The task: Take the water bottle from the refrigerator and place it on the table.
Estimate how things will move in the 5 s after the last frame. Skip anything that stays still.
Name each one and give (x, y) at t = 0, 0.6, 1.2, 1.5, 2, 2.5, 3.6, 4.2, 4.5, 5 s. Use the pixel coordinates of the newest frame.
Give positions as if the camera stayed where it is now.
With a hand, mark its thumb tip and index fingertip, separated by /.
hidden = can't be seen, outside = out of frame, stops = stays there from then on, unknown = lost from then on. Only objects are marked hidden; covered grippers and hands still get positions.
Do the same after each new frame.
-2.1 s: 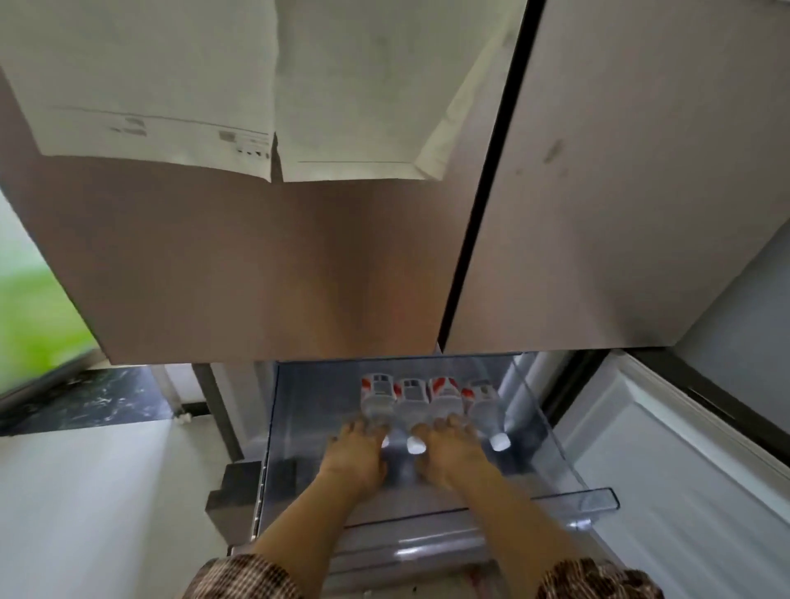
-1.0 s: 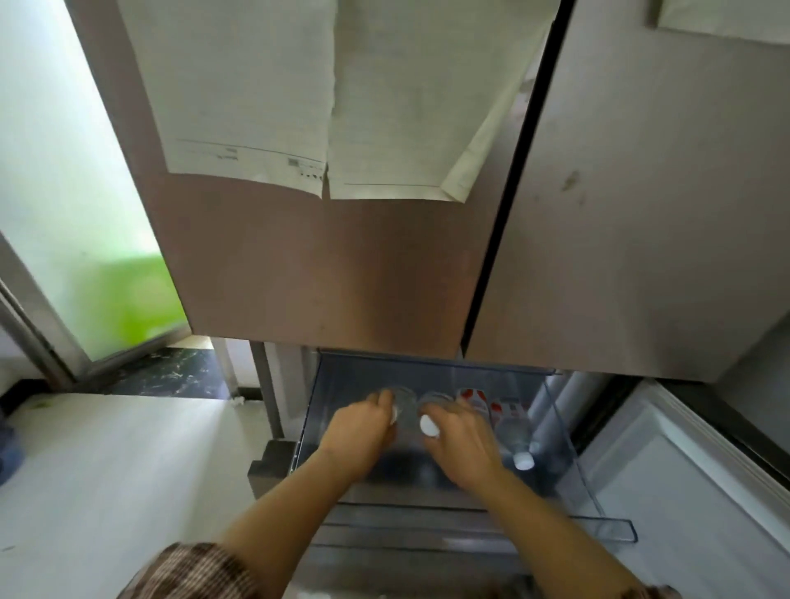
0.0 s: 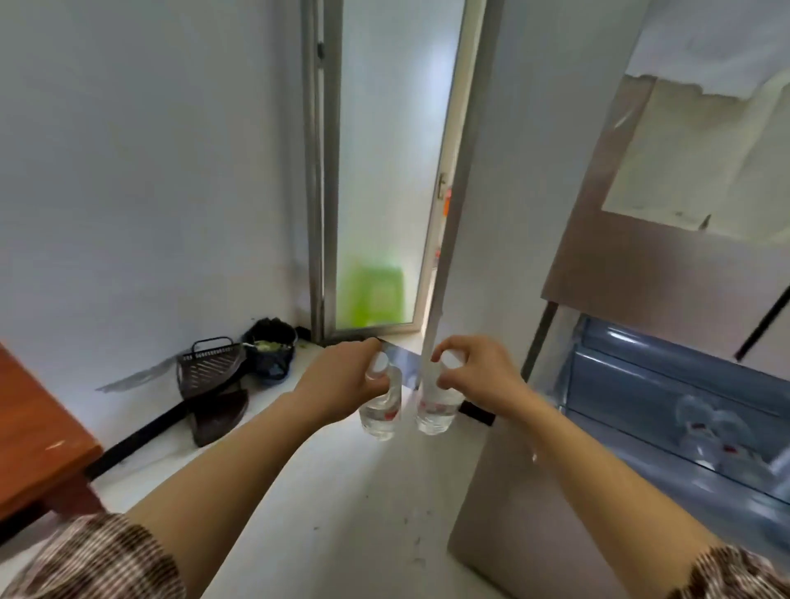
clear water bottle with red label: (380, 401) outside outside outside outside outside outside outside hidden hidden
clear water bottle with red label: (438, 398) (71, 451) outside outside outside outside outside outside hidden hidden
left hand: (387, 373)/(377, 361) outside outside outside outside outside outside outside (137, 427)/(153, 398) (424, 419)/(429, 397)
right hand: (440, 381)/(430, 362) (44, 422)/(29, 408) outside outside outside outside outside outside/(2, 378) (173, 449)/(214, 413) (456, 449)/(490, 426)

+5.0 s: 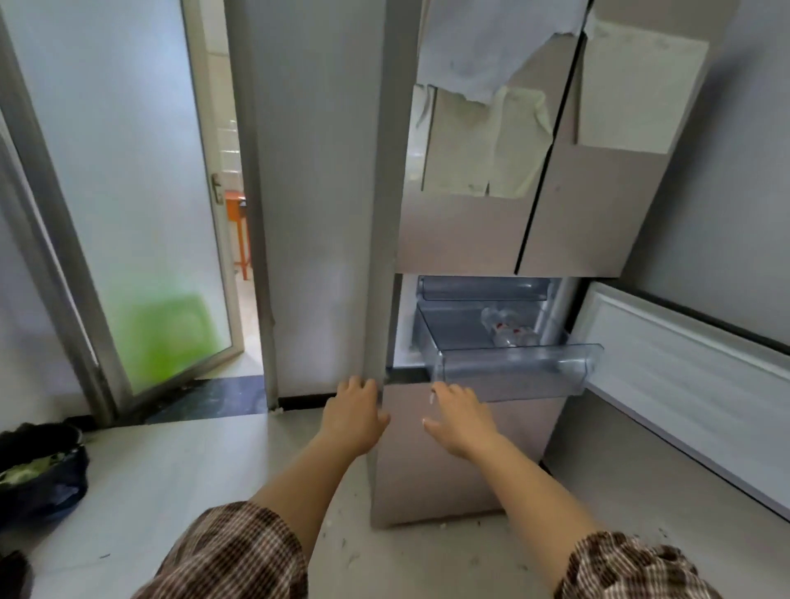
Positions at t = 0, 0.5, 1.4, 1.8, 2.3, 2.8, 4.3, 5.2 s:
clear water bottle with red label: (500, 330) (500, 330) (500, 330) (503, 332) (506, 322) (459, 316) hidden hidden
clear water bottle with red label: (521, 331) (521, 331) (521, 331) (530, 333) (527, 322) (500, 309) hidden hidden
left hand: (385, 408)/(375, 389) (496, 341)/(490, 330) (526, 349)/(519, 341) (518, 346)/(512, 340) (513, 310)/(501, 307) (467, 292)/(451, 290) unknown
right hand: (423, 414)/(433, 384) (520, 346)/(527, 331) (538, 349)/(534, 347) (540, 344)/(534, 345) (532, 317)/(524, 313) (507, 294)/(496, 288) unknown

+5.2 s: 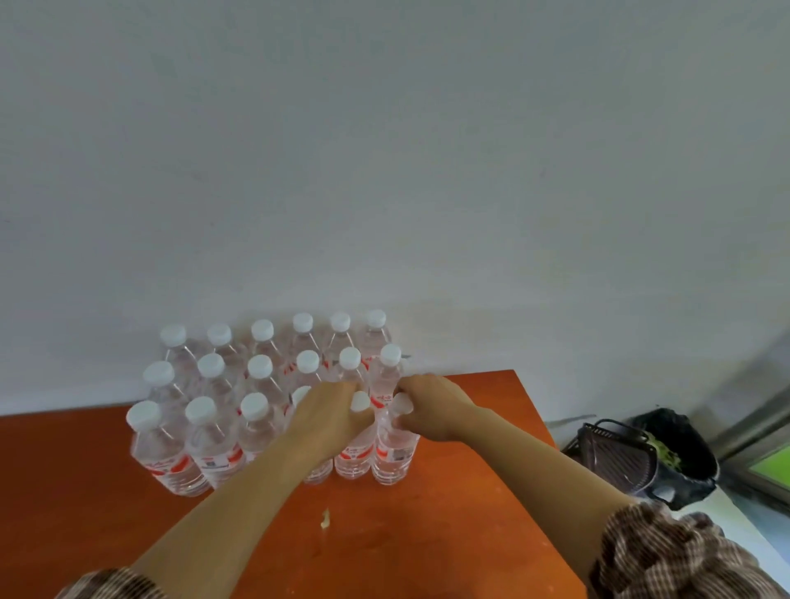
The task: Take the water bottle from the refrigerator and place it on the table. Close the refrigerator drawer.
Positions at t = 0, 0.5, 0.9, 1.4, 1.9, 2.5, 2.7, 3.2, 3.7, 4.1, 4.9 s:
left hand: (364, 408)/(351, 416) (363, 396)/(357, 388) (392, 380)/(386, 361) (664, 573)/(652, 540) unknown
right hand: (402, 416)/(404, 406) (393, 412)/(398, 394) (412, 416)/(424, 381) outside unknown

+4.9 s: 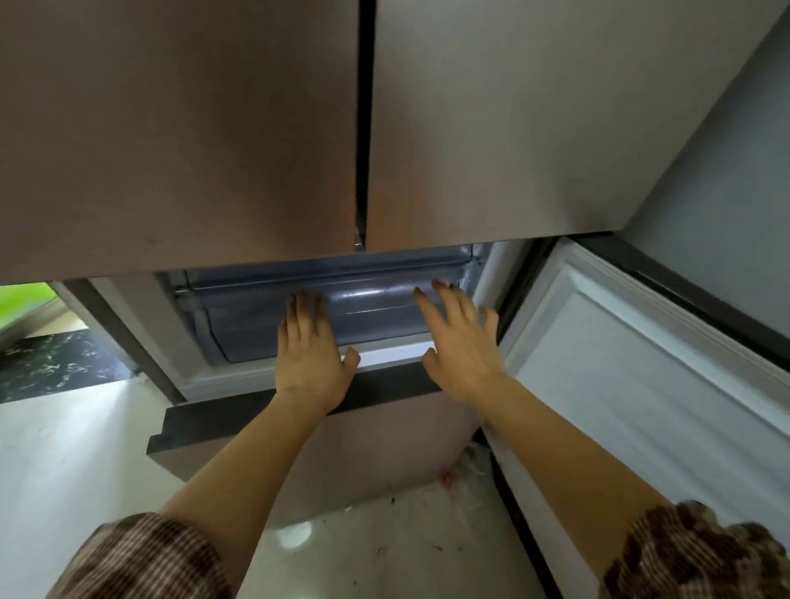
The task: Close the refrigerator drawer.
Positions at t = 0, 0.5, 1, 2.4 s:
refrigerator compartment door with white lining: (654, 389) (789, 526) (760, 513) (347, 387)
left hand: (358, 342)/(317, 286) (744, 478)/(712, 385) outside (198, 429)/(136, 304)
right hand: (433, 348)/(420, 285) outside outside (288, 378)/(293, 275)

